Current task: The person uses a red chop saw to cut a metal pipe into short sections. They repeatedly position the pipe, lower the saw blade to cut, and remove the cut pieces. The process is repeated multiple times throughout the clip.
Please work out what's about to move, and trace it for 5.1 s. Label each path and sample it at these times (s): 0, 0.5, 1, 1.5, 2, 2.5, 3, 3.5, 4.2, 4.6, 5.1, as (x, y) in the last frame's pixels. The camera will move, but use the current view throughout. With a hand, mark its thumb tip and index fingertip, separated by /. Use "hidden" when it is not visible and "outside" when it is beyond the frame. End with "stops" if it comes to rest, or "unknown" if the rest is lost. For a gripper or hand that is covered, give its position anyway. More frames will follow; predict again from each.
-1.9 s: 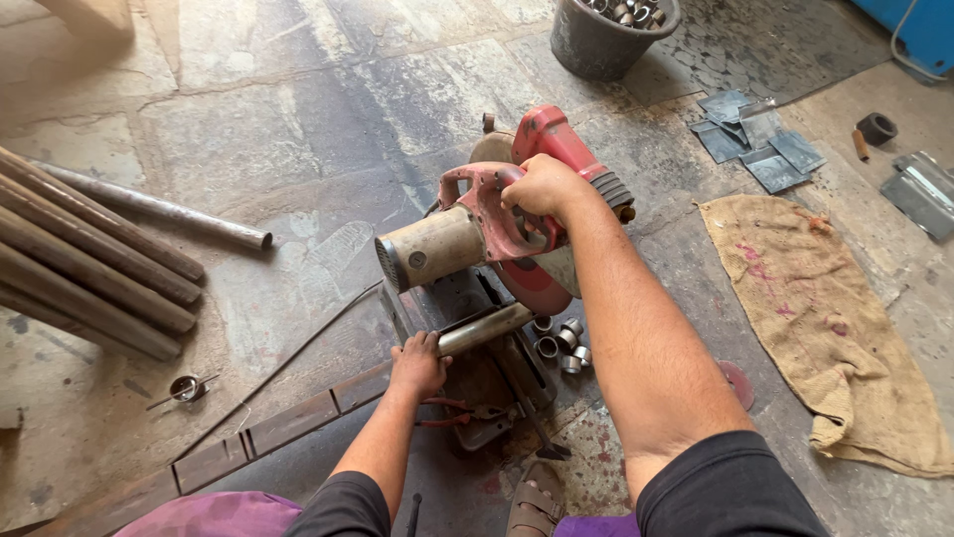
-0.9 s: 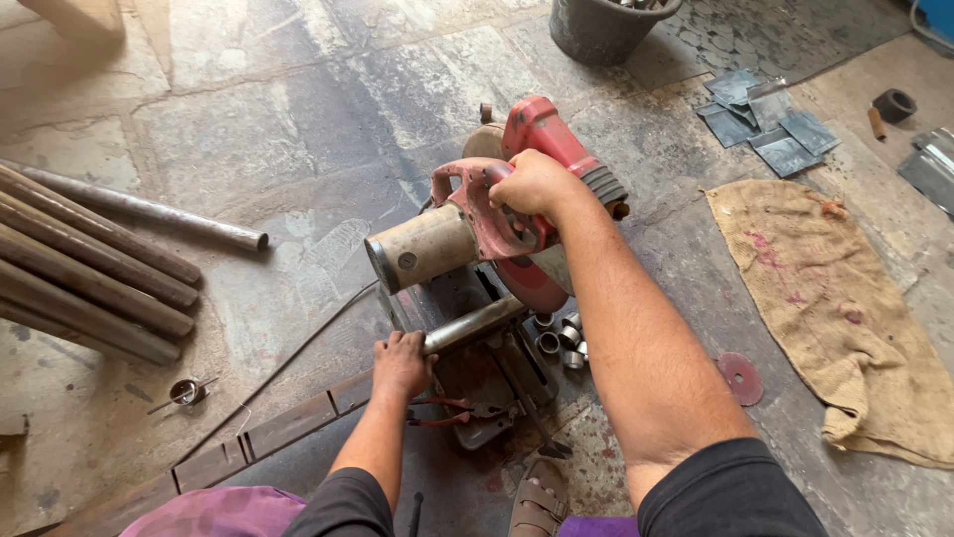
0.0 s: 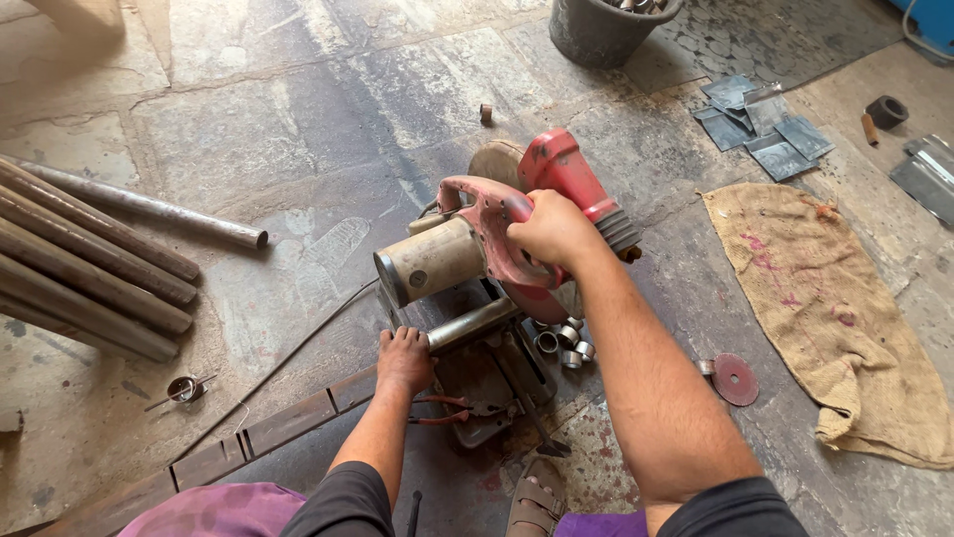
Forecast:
red chop saw: (504, 243) (504, 248) (505, 249) (506, 250) (507, 252) (508, 254) (508, 256) (508, 257) (510, 262) stops
right hand: (516, 233)/(517, 226) (520, 241)/(519, 229) (522, 242)/(521, 228) (523, 244)/(524, 230) (523, 247)/(525, 231) (525, 250)/(527, 232) (526, 254)/(531, 233) (527, 259)/(531, 236) (532, 269)/(536, 245) (531, 275)/(536, 251) (532, 284)/(537, 257)

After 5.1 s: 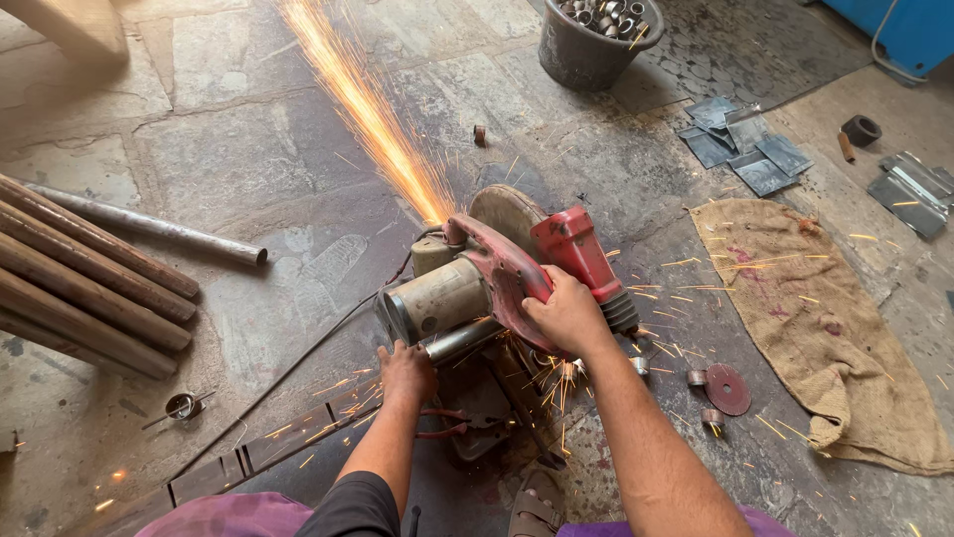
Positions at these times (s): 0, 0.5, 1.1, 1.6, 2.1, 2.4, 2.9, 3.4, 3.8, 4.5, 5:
red chop saw: (504, 283) (504, 286) (508, 287) (508, 287) (508, 288) (510, 290) (501, 256) (492, 240) stops
short shiny steel pipe: (465, 339) (464, 338) (465, 337) (466, 337) (466, 336) (466, 337) (467, 332) (465, 338) (411, 317) (472, 331) (471, 346)
left hand: (431, 372)/(420, 354) (431, 370)/(422, 355) (432, 369)/(425, 359) (429, 366)/(426, 356) (429, 367)/(427, 357) (432, 366)/(429, 354) (431, 367)/(422, 346) (437, 364)/(422, 351) (398, 341)/(387, 342) (470, 341)/(455, 344) (446, 372)/(434, 354)
right hand: (526, 301)/(531, 273) (528, 307)/(534, 279) (530, 311)/(539, 283) (531, 313)/(540, 285) (531, 313)/(541, 283) (535, 318)/(545, 286) (512, 245)/(513, 235) (491, 216)/(495, 214) stops

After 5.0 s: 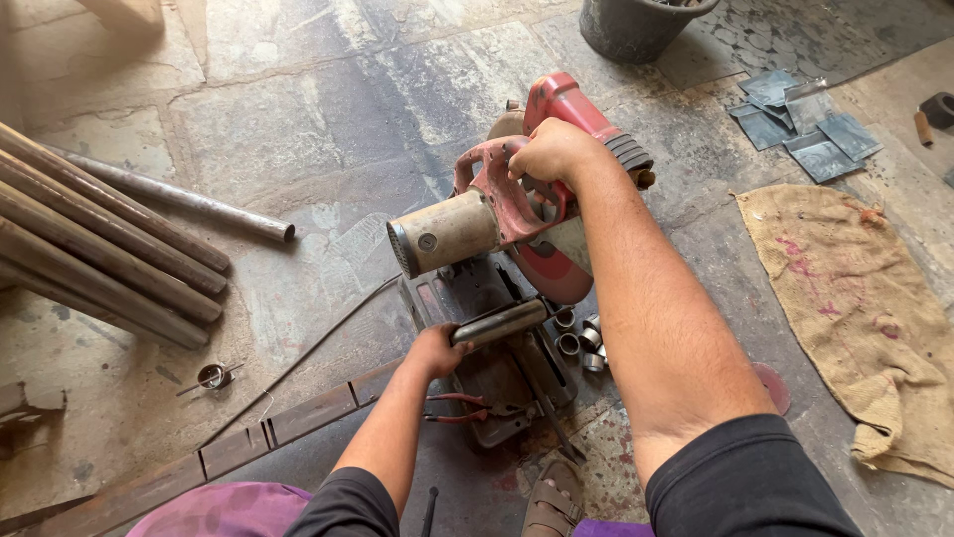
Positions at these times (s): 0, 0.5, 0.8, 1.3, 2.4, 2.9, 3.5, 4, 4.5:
red chop saw: (517, 204) (517, 204) (515, 203) (512, 206) (518, 231) (518, 234) stops
right hand: (517, 177)/(526, 175) (518, 177)/(523, 176) (516, 177)/(523, 176) (520, 182)/(522, 186) (536, 227)/(536, 217) (535, 229)/(537, 218) (536, 232)/(540, 221) stops

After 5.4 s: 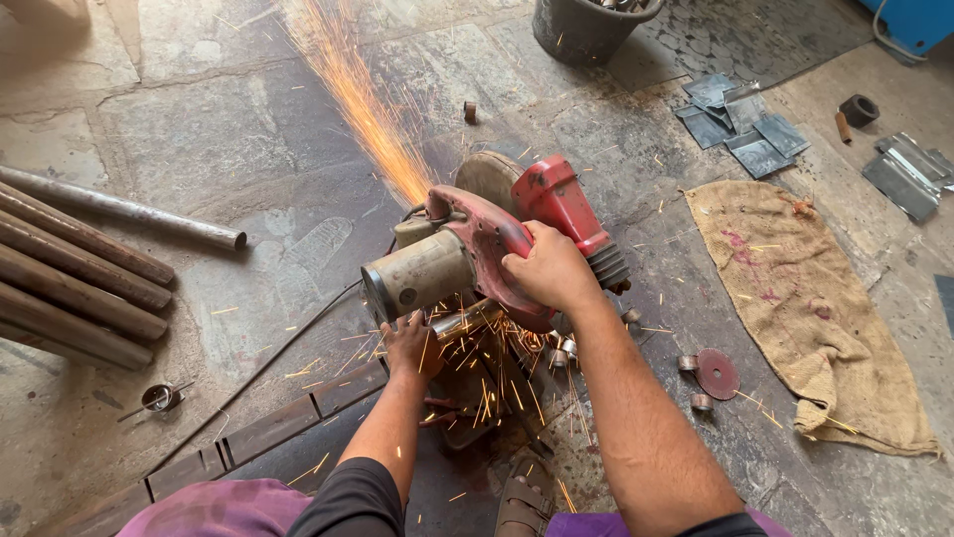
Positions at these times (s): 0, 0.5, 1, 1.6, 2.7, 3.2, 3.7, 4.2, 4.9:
red chop saw: (490, 257) (489, 258) (491, 261) (491, 264) (495, 267) (496, 268) (497, 268) (499, 271) (486, 222)
right hand: (509, 258)/(513, 236) (509, 265)/(517, 239) (512, 273)/(519, 248) (512, 279)/(520, 253) (516, 288)/(525, 260) (518, 293)/(528, 265) (521, 294)/(531, 265) (521, 297)/(529, 267) (490, 198)/(495, 197)

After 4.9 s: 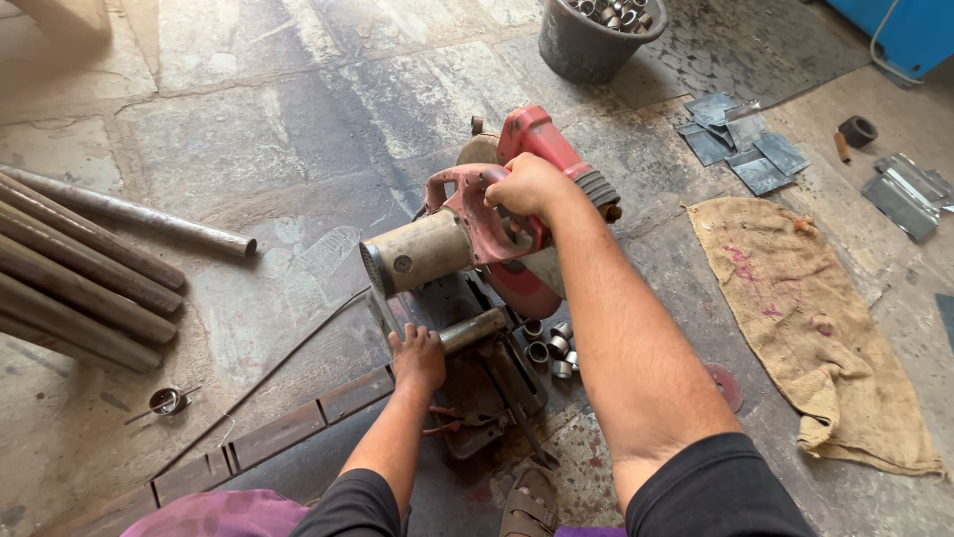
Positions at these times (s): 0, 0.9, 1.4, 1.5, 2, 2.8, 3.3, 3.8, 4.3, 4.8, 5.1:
red chop saw: (489, 227) (492, 227) (494, 229) (495, 230) (497, 229) (496, 227) (495, 231) (492, 232) (500, 244) (500, 253) (499, 254)
red-handled pliers: (453, 422) (453, 422) (450, 422) (443, 422) (380, 389) (394, 378) (403, 375) (413, 369) stops
left hand: (431, 355)/(429, 341) (416, 435)/(420, 434) (446, 426)/(435, 422) (422, 432)/(426, 423) (352, 407)/(356, 386) (370, 400)/(372, 384) (398, 388)/(382, 369) (408, 377)/(396, 363) (418, 371)/(396, 362) stops
right hand: (493, 202)/(498, 203) (493, 202)/(497, 202) (494, 203)/(500, 203) (494, 203)/(501, 202) (496, 201)/(502, 202) (500, 202)/(500, 199) (500, 207)/(504, 203) (498, 210)/(502, 206) (512, 234)/(510, 234) (515, 248)/(517, 245) (514, 248)/(515, 244)

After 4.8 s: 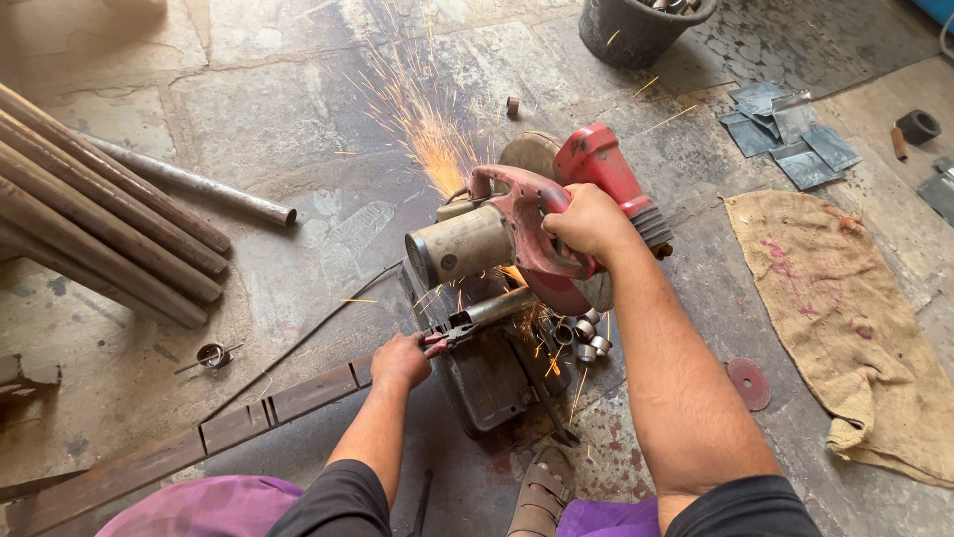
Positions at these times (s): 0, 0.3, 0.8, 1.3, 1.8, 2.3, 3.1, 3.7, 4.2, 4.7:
red chop saw: (534, 231) (533, 232) (534, 233) (536, 232) (536, 233) (537, 236) (537, 241) (537, 246) (538, 249) (538, 254)
right hand: (550, 227)/(551, 224) (549, 227)/(549, 223) (549, 228)/(549, 221) (550, 227)/(552, 218) (551, 230)/(554, 222) (552, 233)/(556, 225) (553, 244)/(556, 228) (557, 251)/(559, 232) (556, 258)/(562, 236) (557, 266)/(564, 242)

